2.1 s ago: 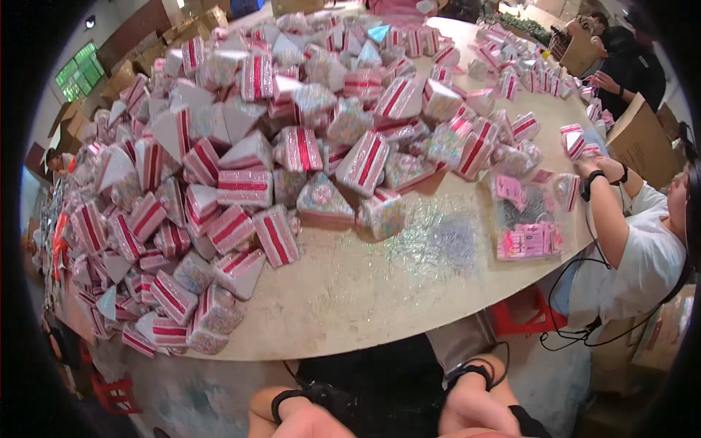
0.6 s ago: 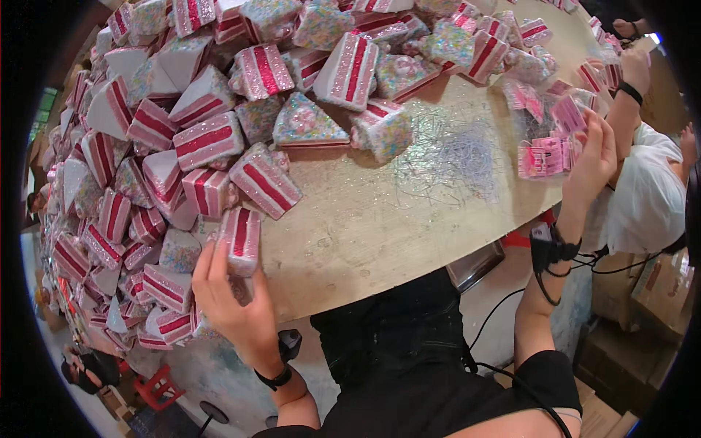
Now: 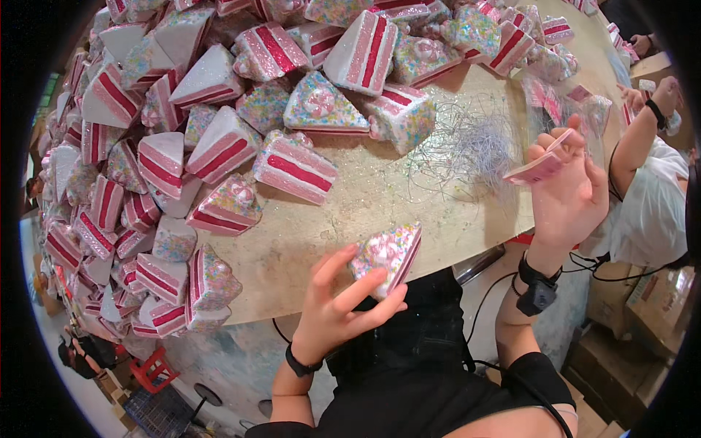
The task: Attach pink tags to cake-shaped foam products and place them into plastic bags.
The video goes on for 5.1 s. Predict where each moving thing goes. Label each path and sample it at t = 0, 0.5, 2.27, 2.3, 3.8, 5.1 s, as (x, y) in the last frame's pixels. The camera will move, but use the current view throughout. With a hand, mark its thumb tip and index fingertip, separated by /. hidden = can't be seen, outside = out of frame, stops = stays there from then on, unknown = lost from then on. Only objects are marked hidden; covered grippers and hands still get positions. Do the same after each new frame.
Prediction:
foam cake slice with sprinkles: (389, 258) (376, 227) (372, 212) (372, 213) (371, 210) (376, 217)
pink paper tag: (535, 169) (523, 177) (505, 210) (505, 208) (548, 215) (437, 288)
left hand: (386, 294)/(397, 287) (375, 269)/(382, 264) (386, 261)/(384, 247) (385, 261)/(384, 247) (382, 258)/(387, 250) (418, 295)/(417, 293)
right hand: (595, 176)/(576, 120) (478, 207)/(483, 180) (488, 227)/(478, 204) (489, 227)/(479, 201) (596, 228)/(601, 221) (484, 272)/(458, 272)

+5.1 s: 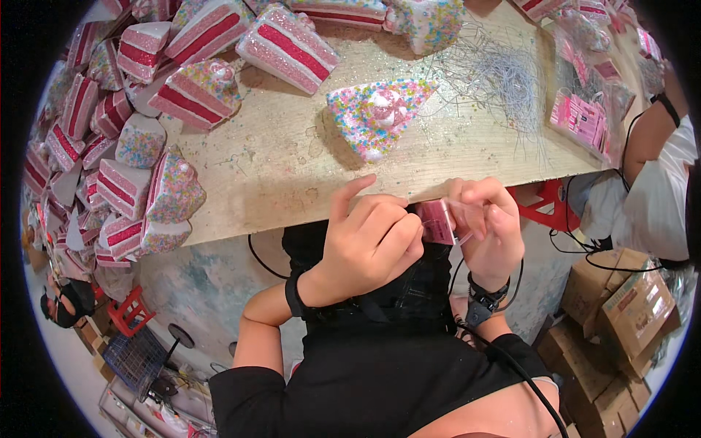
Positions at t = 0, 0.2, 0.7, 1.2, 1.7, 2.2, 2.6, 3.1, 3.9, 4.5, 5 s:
foam cake slice with sprinkles: (378, 114) (378, 114) (378, 114) (378, 114) (378, 114) (378, 114) (378, 114) (378, 114) (378, 114) (377, 114) (411, 157)
thin silver string: (460, 235) (450, 215) (431, 226) (431, 238) hidden hidden hidden hidden hidden hidden hidden
left hand: (411, 229)/(412, 225) (415, 234)/(415, 229) (413, 237)/(411, 236) (419, 235)/(412, 235) (423, 244)/(435, 229) (416, 248)/(440, 230) (409, 250)/(418, 233) (407, 241)/(405, 233) (404, 238)/(402, 222) (333, 136)/(339, 111) (368, 171)/(383, 156)
right hand: (497, 210)/(466, 204) (490, 209)/(469, 200) (440, 234)/(429, 197) (432, 236)/(421, 225) (436, 246)/(433, 242) (433, 251)/(427, 249) (430, 248)/(427, 250) (426, 244)/(421, 244) (411, 234)/(412, 223) (419, 239)/(430, 226) (417, 212)/(436, 204)

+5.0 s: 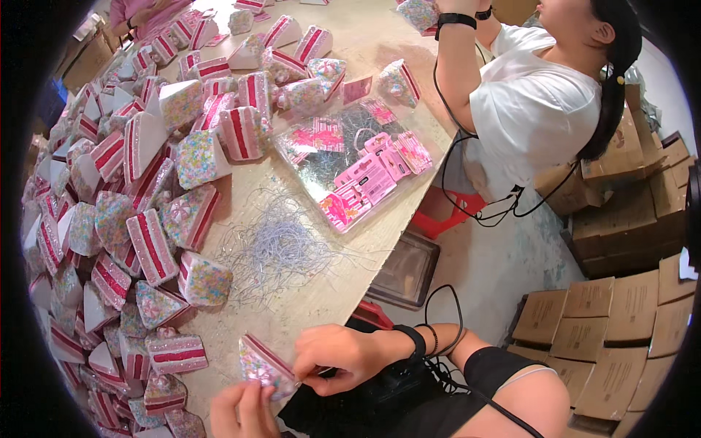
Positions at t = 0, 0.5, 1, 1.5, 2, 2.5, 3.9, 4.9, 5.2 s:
foam cake slice with sprinkles: (266, 369) (267, 370) (267, 373) (267, 369) (270, 370) (259, 370) (265, 356) (250, 364) (249, 362)
thin silver string: hidden hidden hidden hidden hidden (293, 367) hidden (269, 351) (272, 345)
left hand: (258, 389)/(251, 383) (269, 387)/(258, 379) (264, 387)/(254, 381) (267, 381)/(255, 386) (271, 376)/(262, 380) (261, 378)/(253, 381) (291, 357)/(215, 351) (273, 374)/(231, 374) (268, 370)/(238, 369)
right hand: (308, 382)/(305, 379) (304, 392)/(304, 388) (300, 394)/(298, 394) (301, 392)/(299, 390) (305, 382)/(299, 384) (309, 375)/(306, 377) (309, 352)/(301, 351) (283, 378)/(273, 367) (290, 380)/(273, 364)

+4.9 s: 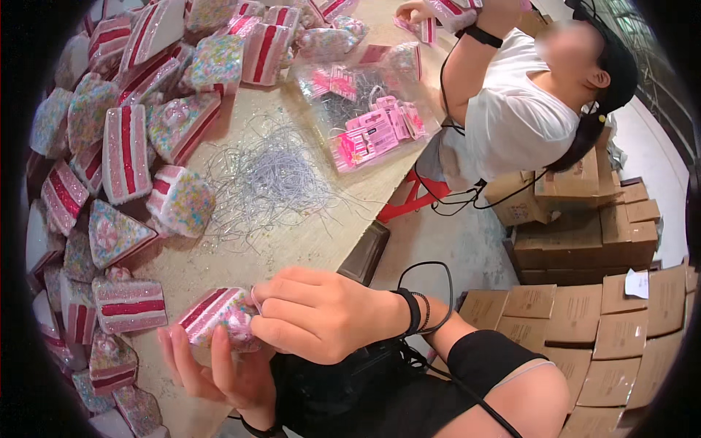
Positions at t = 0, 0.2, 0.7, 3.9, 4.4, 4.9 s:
foam cake slice with sprinkles: (137, 408) (137, 408) (137, 408) (137, 408) (137, 408) (186, 391)
left hand: (252, 331)/(205, 329) (244, 326)/(214, 322) (236, 320)/(219, 320) (209, 349)/(185, 354) (163, 380)/(117, 377) (238, 435)/(168, 434)
right hand: (268, 334)/(261, 317) (276, 336)/(260, 314) (283, 349)/(267, 329) unknown

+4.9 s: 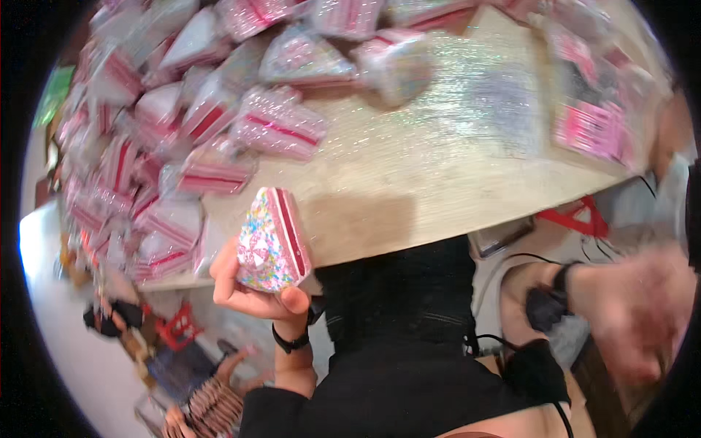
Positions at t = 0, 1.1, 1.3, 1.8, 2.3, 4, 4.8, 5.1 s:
foam cake slice with sprinkles: (272, 241) (289, 235) (293, 232) (292, 229) (300, 231) (324, 221) (416, 197) (416, 197)
pink paper tag: hidden hidden hidden hidden (590, 135) (626, 47) (460, 305) (451, 331)
thin silver string: hidden hidden (437, 163) hidden hidden hidden hidden (419, 323)
left hand: (284, 306)/(217, 263) (298, 263)/(234, 247) (303, 261)/(237, 245) (308, 259)/(243, 235) (316, 267)/(258, 234) (345, 267)/(288, 229) (416, 329)/(417, 292) (411, 326)/(414, 314)

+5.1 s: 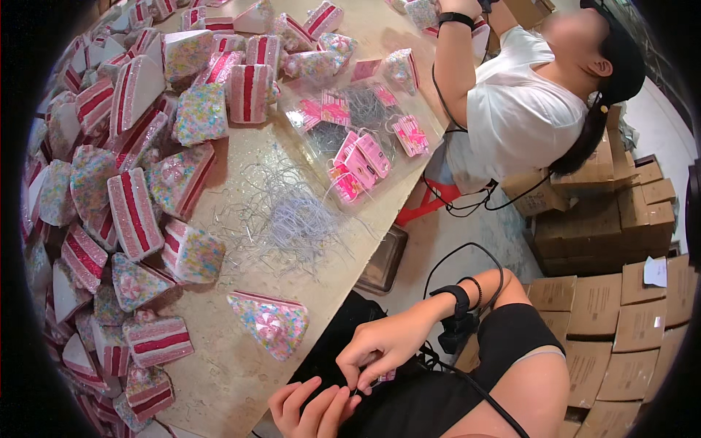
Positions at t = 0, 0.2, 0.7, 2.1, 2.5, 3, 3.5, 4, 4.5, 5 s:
pink paper tag: (383, 376) (387, 380) hidden (357, 378) (376, 352) (312, 371) (315, 361) (323, 359) hidden hidden
thin silver string: (355, 390) (351, 389) (340, 387) (339, 380) (346, 373) (344, 377) (342, 381) (340, 385) (309, 319) (305, 325)
left hand: (352, 396)/(342, 390) (349, 399)/(341, 395) (346, 390)/(328, 374) (332, 389)/(316, 400) (345, 397)/(327, 404) (343, 398)/(307, 394) (329, 393)/(299, 389) (338, 391)/(314, 384) (314, 339)/(270, 320) (311, 350)/(284, 322)
right hand: (361, 386)/(356, 387) (372, 396)/(366, 397) (350, 377)/(345, 373) (362, 377)/(356, 363) (379, 365)/(361, 355) (352, 394)/(338, 385) (344, 393)/(337, 381) (354, 385)/(339, 378) (311, 310)/(301, 311) (308, 322)/(300, 311)

